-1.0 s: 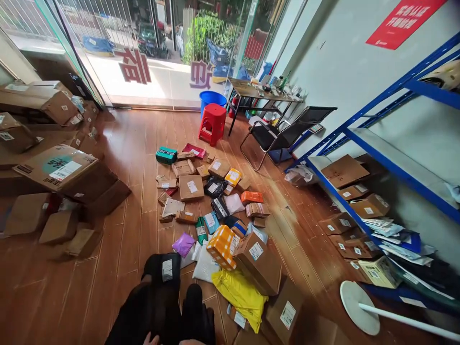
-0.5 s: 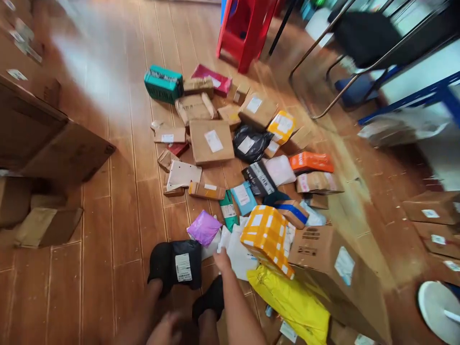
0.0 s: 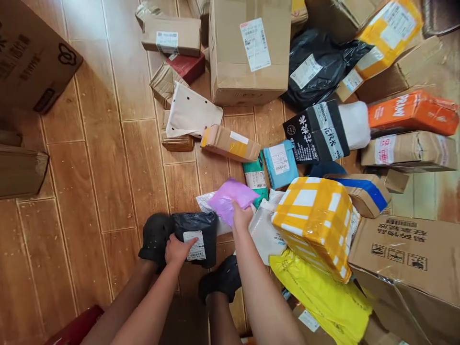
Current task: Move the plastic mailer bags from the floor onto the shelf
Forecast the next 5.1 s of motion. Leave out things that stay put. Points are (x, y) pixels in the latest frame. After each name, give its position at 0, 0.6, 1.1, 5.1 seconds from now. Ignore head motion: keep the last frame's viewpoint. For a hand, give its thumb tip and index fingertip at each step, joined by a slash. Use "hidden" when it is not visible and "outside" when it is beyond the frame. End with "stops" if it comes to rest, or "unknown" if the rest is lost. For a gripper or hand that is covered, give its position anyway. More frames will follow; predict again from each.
purple mailer bag: (231, 199) (234, 231) (225, 245) hidden
black mailer bag with white label: (195, 239) (205, 239) hidden hidden
small white mailer with printed label: (248, 214) (248, 214) (248, 214) (242, 223)
left hand: (194, 236)/(174, 234) (206, 209)/(210, 209) unknown
right hand: (239, 198)/(246, 197) (238, 240)/(228, 238) (225, 256)/(217, 253) (237, 209)/(238, 210)

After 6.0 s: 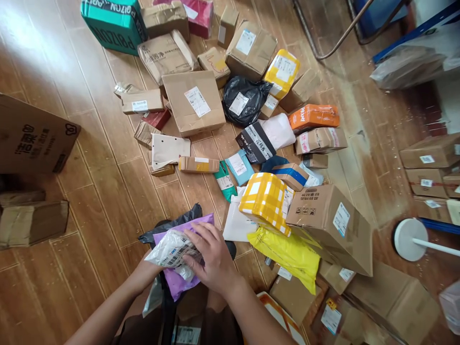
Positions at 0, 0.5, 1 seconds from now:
purple mailer bag: (173, 256) (176, 272) (181, 248)
black mailer bag with white label: (162, 225) (172, 228) (170, 227)
small white mailer with printed label: (175, 252) (181, 251) (192, 261)
right hand: (182, 259)/(184, 229) (172, 268)/(196, 230) (188, 262)/(227, 213)

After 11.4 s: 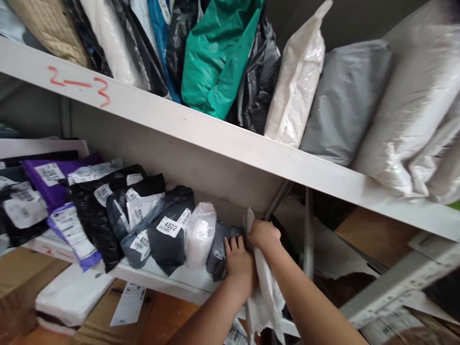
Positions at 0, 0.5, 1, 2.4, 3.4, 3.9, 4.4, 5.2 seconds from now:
small white mailer with printed label: (236, 335) (236, 335) (236, 335) (236, 335) (236, 335) (236, 335) outside (324, 278)
long white bubble mailer: hidden (257, 288) (263, 310) (272, 292) stops
white padded mailer: (271, 265) (271, 265) (303, 283) (299, 305) (289, 303) stops
dark green and black mailer bags: (287, 262) (287, 262) (309, 288) (283, 256) (278, 263) (271, 258) stops
thin white mailer with label: hidden hidden hidden (315, 297) (286, 282) (288, 294) (290, 295) (286, 295)
left hand: (249, 251)/(247, 242) (253, 257)/(249, 253) (286, 269)/(268, 245) (307, 277)/(301, 276) (299, 269)/(289, 257) (293, 284)/(277, 275) (293, 284)/(277, 281) unknown

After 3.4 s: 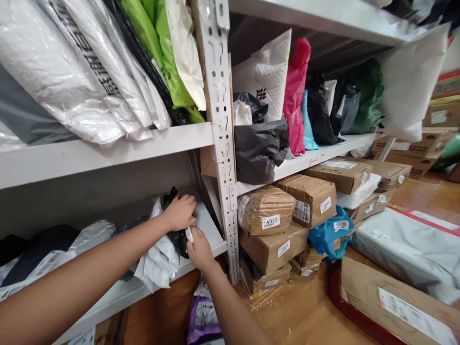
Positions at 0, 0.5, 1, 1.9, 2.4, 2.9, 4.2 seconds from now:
purple mailer bag: (204, 316) (204, 316) (204, 316) (204, 316) (206, 319) (210, 318) (201, 228)
small white mailer with printed label: (203, 287) (203, 287) (207, 290) (209, 211) (199, 234) (198, 236) (190, 234)
thin white mailer with label: (190, 233) (191, 240) (191, 241) (191, 242) (191, 243) (192, 244) hidden
left hand: (192, 217)/(193, 212) (194, 230)/(190, 231) (192, 231)/(189, 235) unknown
right hand: (189, 240)/(186, 225) (215, 314)/(214, 300) (211, 304)/(213, 300) (217, 217)/(217, 215) (193, 288)/(196, 281) (211, 304)/(214, 307) (201, 216)/(196, 215)

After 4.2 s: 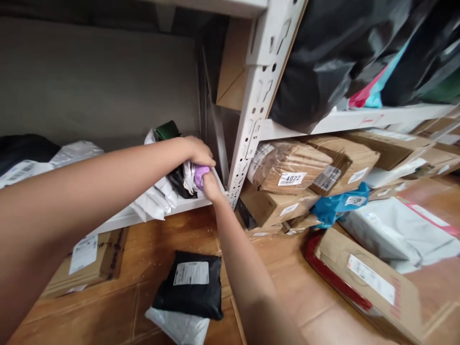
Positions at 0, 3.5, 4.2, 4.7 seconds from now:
purple mailer bag: (201, 176) (163, 139) stops
black mailer bag with white label: (191, 284) (200, 149) (199, 141) (183, 141)
dark green and black mailer bags: (172, 158) (157, 139) stops
left hand: (214, 166)/(206, 165) (198, 187)/(206, 174) (191, 166)/(196, 165) (186, 164)/(190, 168)
right hand: (204, 162)/(198, 161) (195, 156)/(213, 137) (203, 162)/(217, 159) (194, 166)/(209, 149)

